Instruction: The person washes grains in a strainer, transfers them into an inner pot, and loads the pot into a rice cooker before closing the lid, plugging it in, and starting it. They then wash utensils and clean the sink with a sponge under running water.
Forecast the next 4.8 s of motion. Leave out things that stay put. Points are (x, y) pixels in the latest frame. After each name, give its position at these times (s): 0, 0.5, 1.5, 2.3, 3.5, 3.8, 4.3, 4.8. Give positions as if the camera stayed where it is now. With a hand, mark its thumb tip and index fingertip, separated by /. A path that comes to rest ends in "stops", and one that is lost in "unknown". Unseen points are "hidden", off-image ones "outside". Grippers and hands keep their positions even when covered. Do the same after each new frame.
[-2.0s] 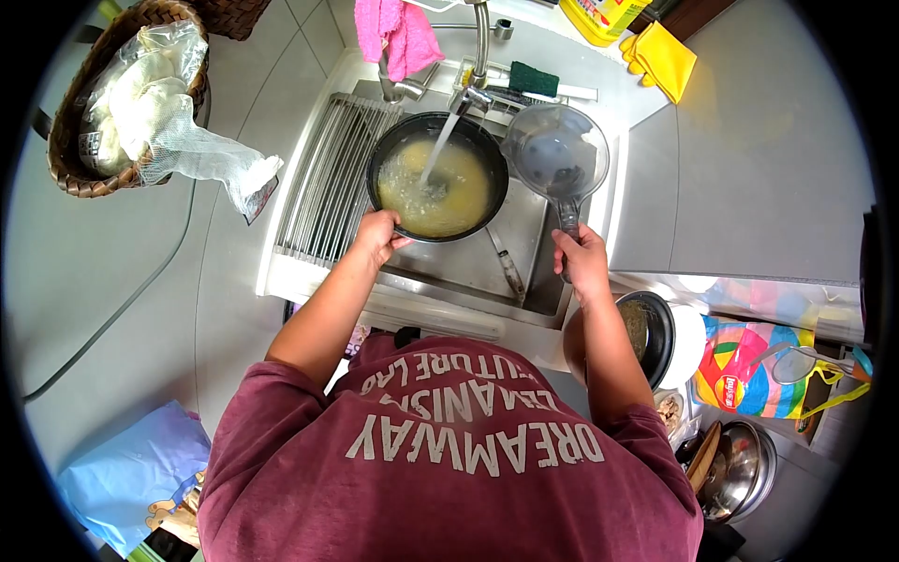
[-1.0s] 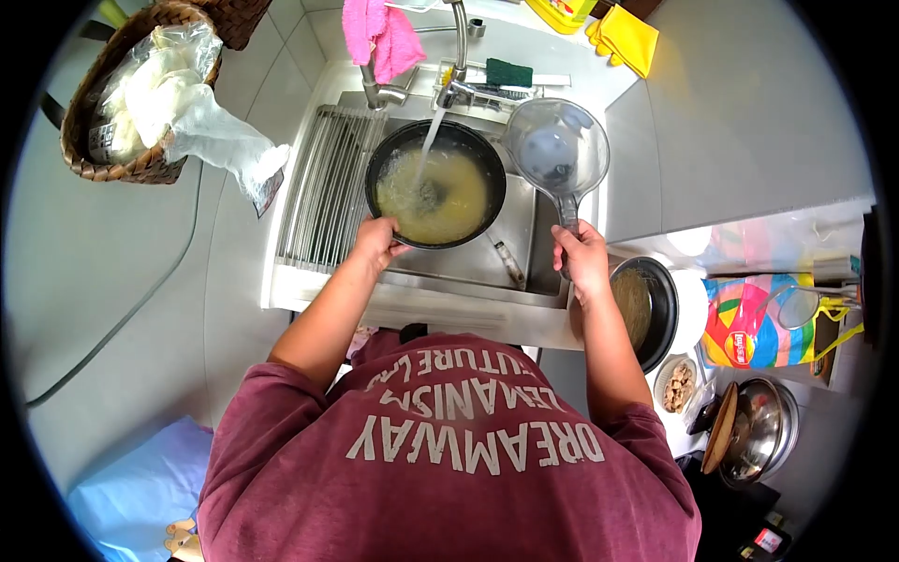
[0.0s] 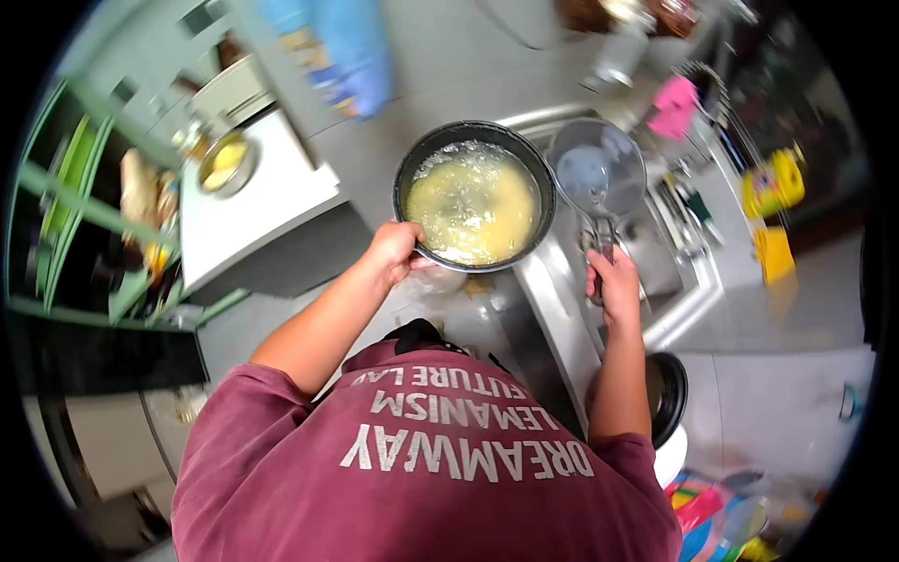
black inner pot with grains: (473, 197) (252, 257) (205, 231) (206, 218) stops
clear plastic water scoop: (596, 170) (296, 197) hidden (487, 196) (638, 193) stops
left hand: (424, 234)/(430, 229) (241, 300)/(244, 293) (196, 258)/(204, 260) (415, 227)/(430, 231) (617, 170)/(611, 181) (610, 177)/(609, 181) (600, 162)/(591, 174) (599, 161)/(593, 173)
right hand: (590, 253)/(592, 261) (335, 259)/(341, 259) unknown

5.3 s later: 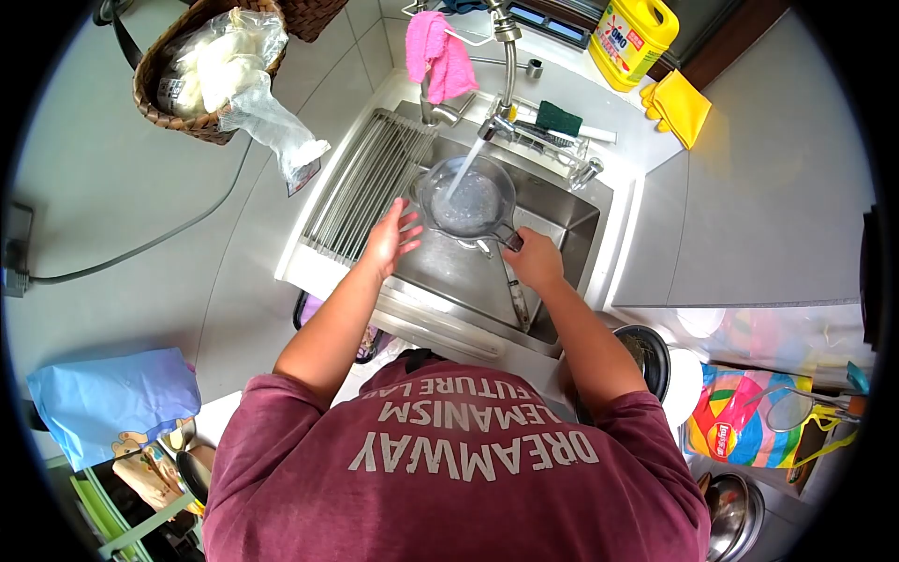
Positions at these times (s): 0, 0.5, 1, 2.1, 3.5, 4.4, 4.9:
clear plastic water scoop: (468, 198) (467, 198) (479, 189) (447, 222) (177, 476) (160, 489) (161, 489)
left hand: (398, 198)/(409, 203) (400, 200)/(410, 202) (422, 160)/(426, 144) (380, 218)/(396, 218) (215, 516)/(207, 514) (216, 514)/(206, 511) (203, 510)/(192, 503)
right hand: (505, 253)/(518, 245) (505, 253)/(516, 245) (514, 247)/(525, 244) (498, 282)/(511, 275) (199, 481)/(198, 474) (182, 493)/(185, 492) (187, 502)/(191, 502)

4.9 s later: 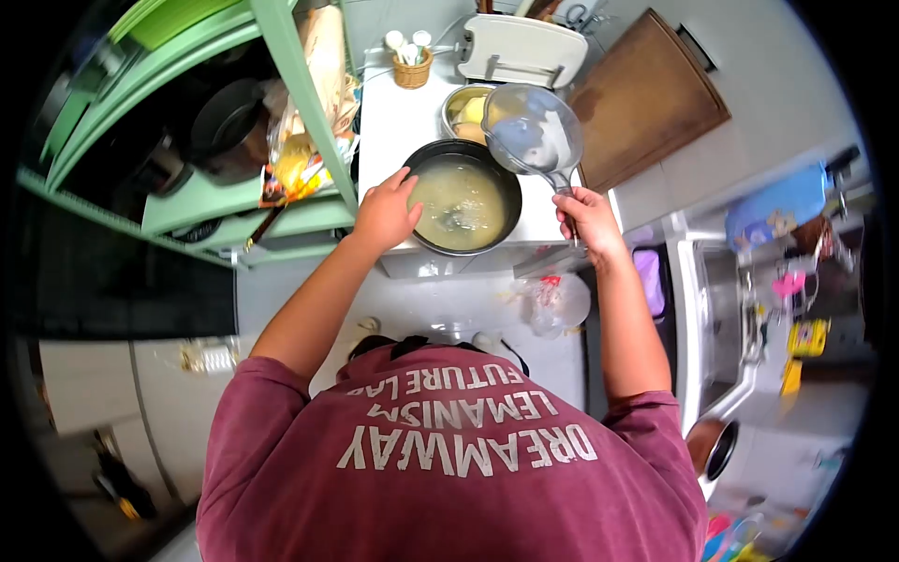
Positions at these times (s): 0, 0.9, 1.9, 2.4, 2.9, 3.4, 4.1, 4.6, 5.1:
clear plastic water scoop: (532, 132) (538, 164) (541, 149) (545, 146) (566, 172) (565, 300) (564, 204) (553, 180) (554, 182)
left hand: (417, 204)/(412, 178) (389, 220)/(398, 182) unknown
right hand: (554, 197)/(556, 204) (515, 229)/(516, 239) (513, 225)/(531, 229) (514, 219)/(516, 229) (537, 242)/(534, 253) (538, 350)/(532, 359) (566, 244)/(564, 255) (569, 219)/(574, 221) (519, 194)/(522, 207)

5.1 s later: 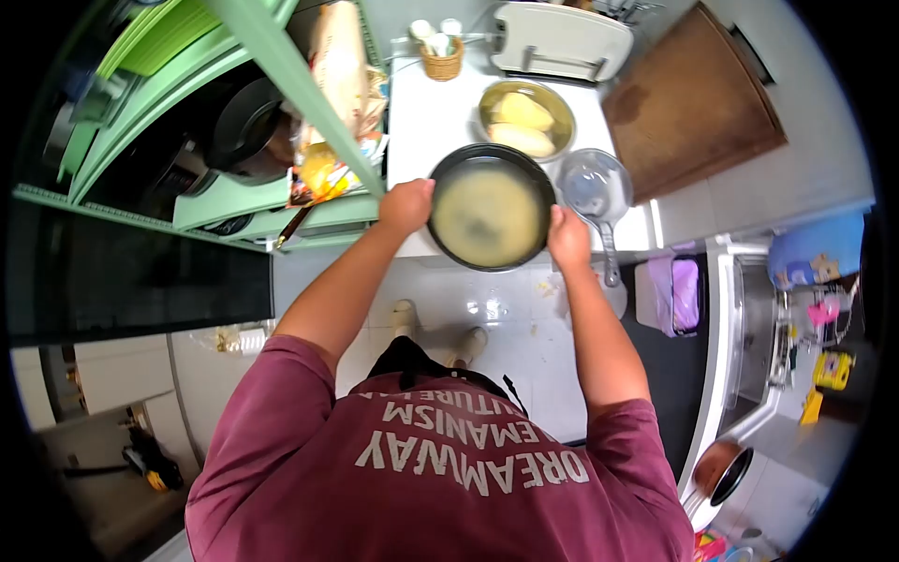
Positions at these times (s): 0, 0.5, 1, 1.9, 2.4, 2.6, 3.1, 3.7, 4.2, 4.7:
black inner pot with grains: (490, 207) (483, 220) (382, 263) (175, 170) (210, 119) (225, 113) (243, 123) (234, 125) stops
black rice cooker lid: hidden hidden hidden hidden hidden hidden (181, 99) (181, 99) (194, 79) (177, 110)
left hand: (431, 182)/(424, 194) (421, 203)/(413, 218) (306, 266)/(306, 285) (145, 168)/(150, 182) (177, 111)/(184, 116) (192, 109)/(196, 114) (217, 122)/(217, 128) (208, 129)/(212, 128) (181, 77)/(173, 70) (149, 125)/(164, 101)
right hand: (554, 207)/(557, 219) (547, 212)/(553, 227) (456, 219)/(474, 236) (215, 112)/(234, 120) (242, 62)/(257, 62) (264, 62)/(279, 66) (278, 82)/(294, 83) (273, 79)/(286, 70) (243, 40)/(270, 6) (255, 83)/(245, 53)

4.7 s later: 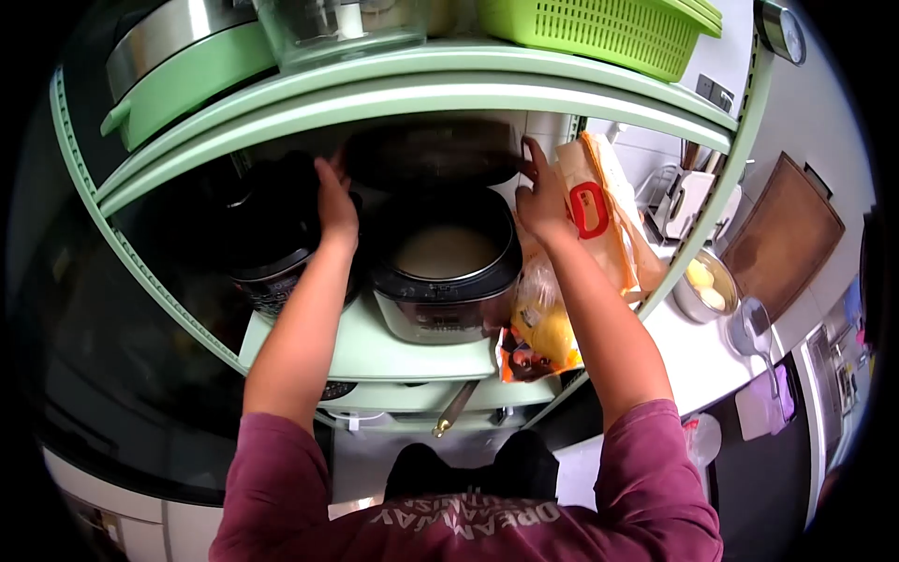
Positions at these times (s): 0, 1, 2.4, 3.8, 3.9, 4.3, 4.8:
black rice cooker lid: (430, 155) (531, 162) hidden hidden hidden hidden hidden
white power cord with plug: hidden hidden hidden (669, 139) (669, 140) (667, 145) (690, 156)
left hand: (317, 159)/(343, 144) (671, 324)/(680, 269) (655, 173)/(644, 165) (656, 157)/(651, 157) (654, 156)/(650, 156) (648, 167)/(644, 165) (659, 157)/(655, 156)
right hand: (524, 188)/(529, 139) (678, 276)/(668, 255) (713, 192)/(708, 188) (653, 130)/(649, 136) (657, 132)/(651, 136) (658, 141)/(651, 146) (676, 138)/(668, 144)

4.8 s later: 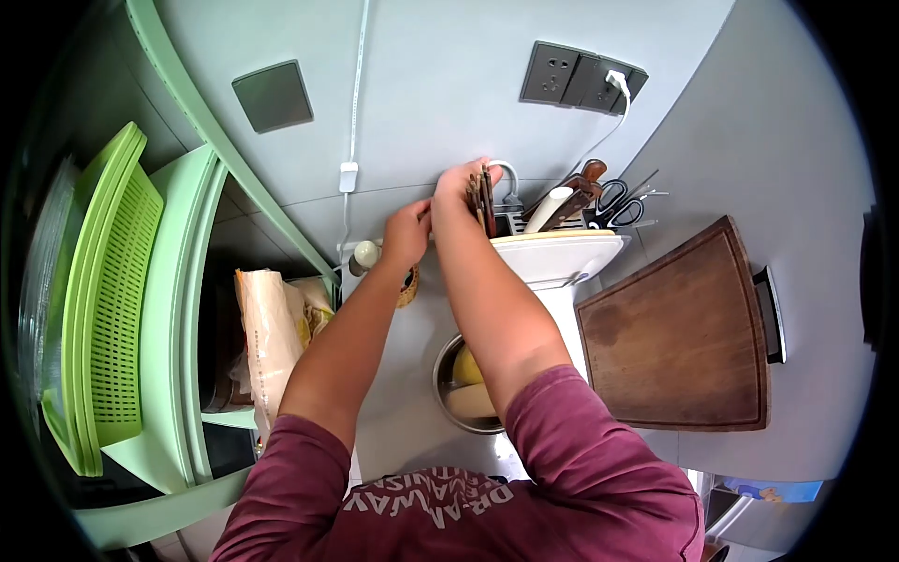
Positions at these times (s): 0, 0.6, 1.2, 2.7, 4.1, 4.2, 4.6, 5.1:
white power cord with plug: (510, 194) (507, 193) (512, 155) (546, 117) (552, 89) stops
left hand: (431, 210)/(433, 202) (455, 229)/(462, 217) (464, 239)/(462, 220) (539, 147)/(543, 150) (481, 179)/(484, 164) (454, 252)/(457, 234) (328, 474)/(333, 462) (216, 517)/(212, 507)
right hand: (483, 165)/(472, 172) (489, 169)/(474, 177) (436, 154)/(426, 158) (568, 138)/(565, 112) (536, 115)/(571, 101) (523, 146)/(556, 121) (330, 457)/(324, 440) (234, 503)/(228, 492)

